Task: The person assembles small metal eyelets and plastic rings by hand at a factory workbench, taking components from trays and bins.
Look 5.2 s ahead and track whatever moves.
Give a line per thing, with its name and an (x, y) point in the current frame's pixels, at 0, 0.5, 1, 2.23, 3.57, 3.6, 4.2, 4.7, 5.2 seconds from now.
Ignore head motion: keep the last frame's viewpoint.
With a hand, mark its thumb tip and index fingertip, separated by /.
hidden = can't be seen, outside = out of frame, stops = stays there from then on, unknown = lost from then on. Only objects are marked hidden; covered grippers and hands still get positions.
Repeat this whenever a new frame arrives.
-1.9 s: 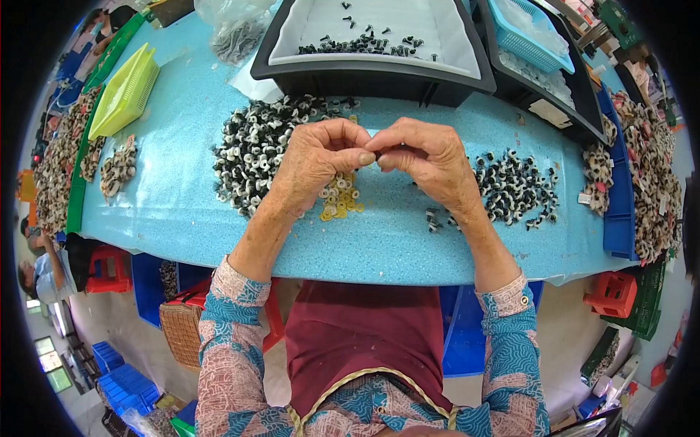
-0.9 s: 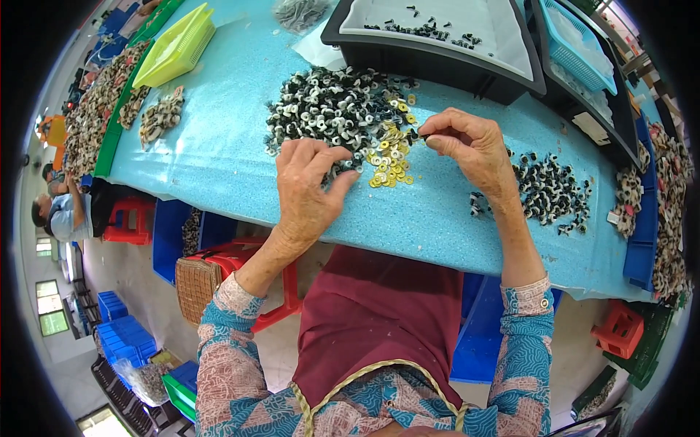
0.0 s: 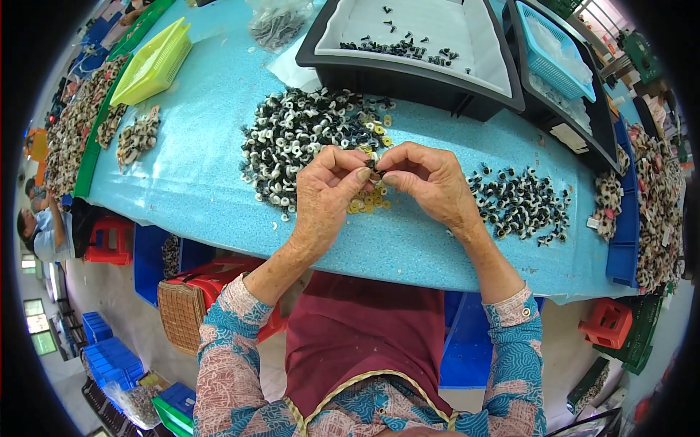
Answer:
small black plastic stud: (376, 174) (391, 163) (403, 153) hidden hidden hidden hidden hidden hidden
small black plastic stud: hidden hidden hidden (390, 150) (393, 165) (390, 171) (368, 199) (374, 213) (397, 162)
left hand: (366, 170)/(364, 167) (356, 171)/(351, 167) (322, 206)/(317, 189) (344, 206)/(345, 199) (325, 197)/(322, 189) (326, 195)/(323, 189) (354, 192)/(359, 194) (369, 208)/(364, 207) (339, 184)/(346, 171)
right hand: (387, 179)/(381, 168) (394, 170)/(385, 154) (407, 156)/(399, 151) (400, 154)/(394, 143) (401, 172)/(399, 162) (397, 178)/(394, 167) (375, 206)/(373, 195) (375, 218)/(370, 206) (404, 166)/(402, 161)

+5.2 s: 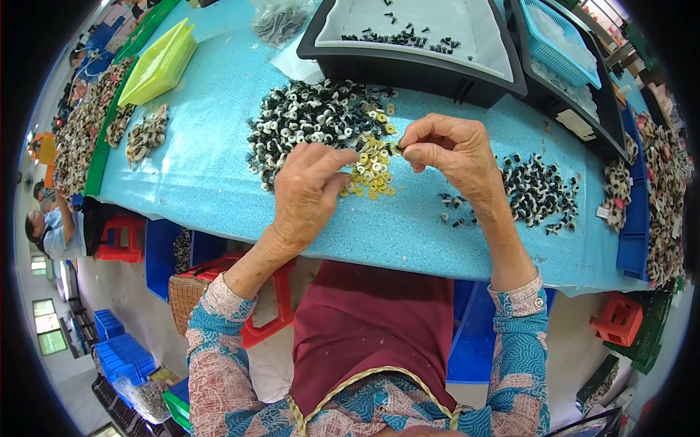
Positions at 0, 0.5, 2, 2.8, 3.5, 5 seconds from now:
small black plastic stud: (399, 149) (378, 169) hidden hidden hidden hidden
small black plastic stud: hidden hidden hidden (389, 138) (401, 140) (386, 178)
left hand: (344, 173)/(351, 160) (353, 172)/(362, 169) (355, 199)/(341, 181) (308, 204)/(302, 200) (389, 190)/(391, 186) (386, 204)/(383, 187)
right hand: (406, 152)/(405, 147) (384, 173)/(382, 164) (482, 131)/(483, 131) (400, 140)/(392, 133) (403, 147)/(399, 135) (389, 181)/(384, 171)

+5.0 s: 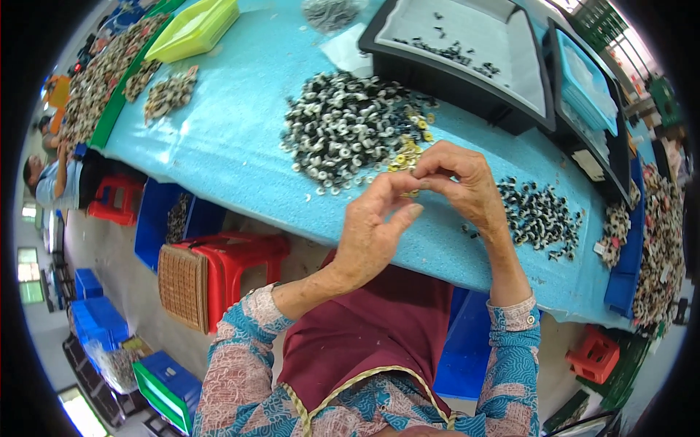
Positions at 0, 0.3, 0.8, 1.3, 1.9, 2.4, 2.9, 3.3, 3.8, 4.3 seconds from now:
small black plastic stud: (417, 181) (424, 174) (414, 183) (406, 189) (407, 177) (451, 138) hidden hidden hidden hidden
small black plastic stud: hidden hidden hidden hidden hidden hidden hidden hidden (424, 141) (434, 155)
left hand: (414, 206)/(414, 190) (353, 223)/(351, 206) (356, 187)/(364, 173) (396, 171)/(395, 166) (382, 164)/(391, 152) (350, 207)/(346, 182) (334, 208)/(329, 196) (319, 202)/(314, 192) (321, 201)/(319, 193) (367, 193)/(370, 181)
right hand: (420, 185)/(416, 175) (429, 178)/(426, 171) (419, 185)/(416, 175) (411, 195)/(413, 184) (411, 183)/(405, 162) (450, 140)/(445, 134) (470, 159)/(472, 153) (426, 132)/(418, 125) (429, 145)/(427, 138) (436, 161)/(438, 152)

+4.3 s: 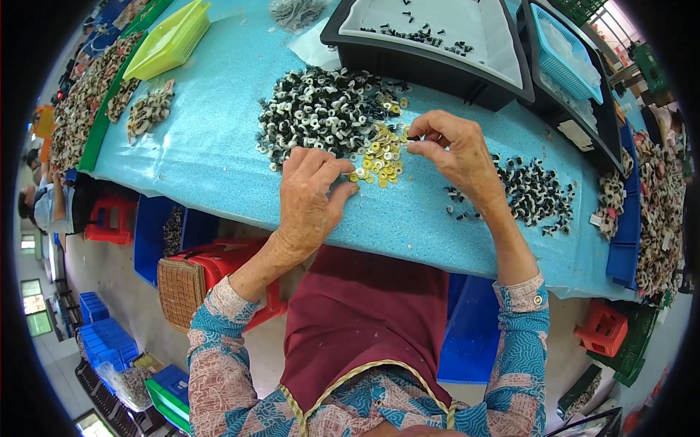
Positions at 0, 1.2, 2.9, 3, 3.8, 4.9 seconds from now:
small black plastic stud: (413, 139) (390, 176) (384, 182) (384, 182) (381, 184) hidden
small yellow ring: (353, 177) (381, 174) (380, 181) (380, 181) (379, 183) hidden
left hand: (349, 183)/(350, 171) (375, 169)/(372, 158) (359, 185)/(364, 181) (361, 186)/(365, 181) (370, 180)/(363, 161) (360, 173)/(348, 155)
right hand: (416, 145)/(417, 135) (397, 179)/(391, 171) (391, 186)/(386, 176) (390, 187)/(385, 177) (388, 191)/(375, 176) (468, 142)/(462, 135)

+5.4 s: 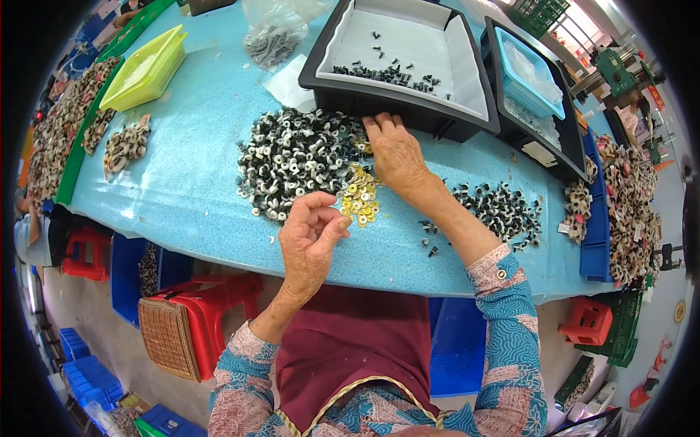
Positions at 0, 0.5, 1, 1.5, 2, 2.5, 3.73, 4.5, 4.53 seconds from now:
small black plastic stud: hidden hidden hidden hidden hidden hidden (388, 177) (383, 203) (382, 203)
left hand: (345, 218)/(330, 200) (344, 213)/(331, 197) (381, 254)/(386, 242) (344, 245)/(344, 234) (312, 249)/(309, 243) (283, 238)/(280, 230) (360, 224)/(364, 216) (365, 193)/(369, 193) (366, 193)/(371, 194)
right hand: (386, 146)/(370, 119) (388, 152)/(368, 129) (402, 159)/(388, 147) (385, 166)/(375, 159) (368, 155)/(362, 152) (355, 175)/(351, 169) (392, 181)/(387, 174) (391, 205)/(386, 198) (390, 206)/(385, 198)

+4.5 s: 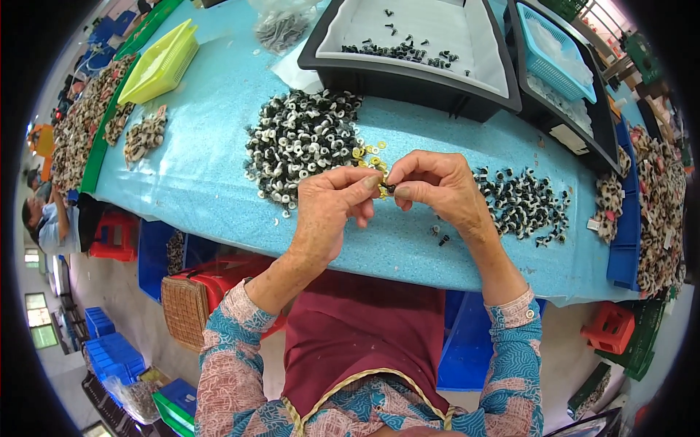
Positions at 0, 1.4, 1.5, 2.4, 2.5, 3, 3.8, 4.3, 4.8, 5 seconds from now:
small black plastic stud: (388, 187) (389, 202) (390, 201) (376, 189) (375, 189) (408, 159) hidden hidden hidden hidden
small yellow ring: (382, 181) (387, 201) (387, 200) (373, 187) (373, 188) (407, 159) hidden hidden hidden hidden
left hand: (372, 176)/(379, 177) (310, 209)/(306, 197) (319, 205)/(315, 196) (369, 198)/(362, 189) (368, 200)/(361, 190) (312, 199)/(307, 196) (304, 192)/(292, 183) stops
right hand: (398, 190)/(392, 182) (395, 207)/(395, 198) (395, 207)/(395, 198) (383, 198)/(377, 183) (384, 197)/(375, 180) (411, 162)/(405, 153) (394, 137)/(389, 133) (382, 137)/(369, 128) (391, 150)/(385, 147) (377, 143)/(369, 142)

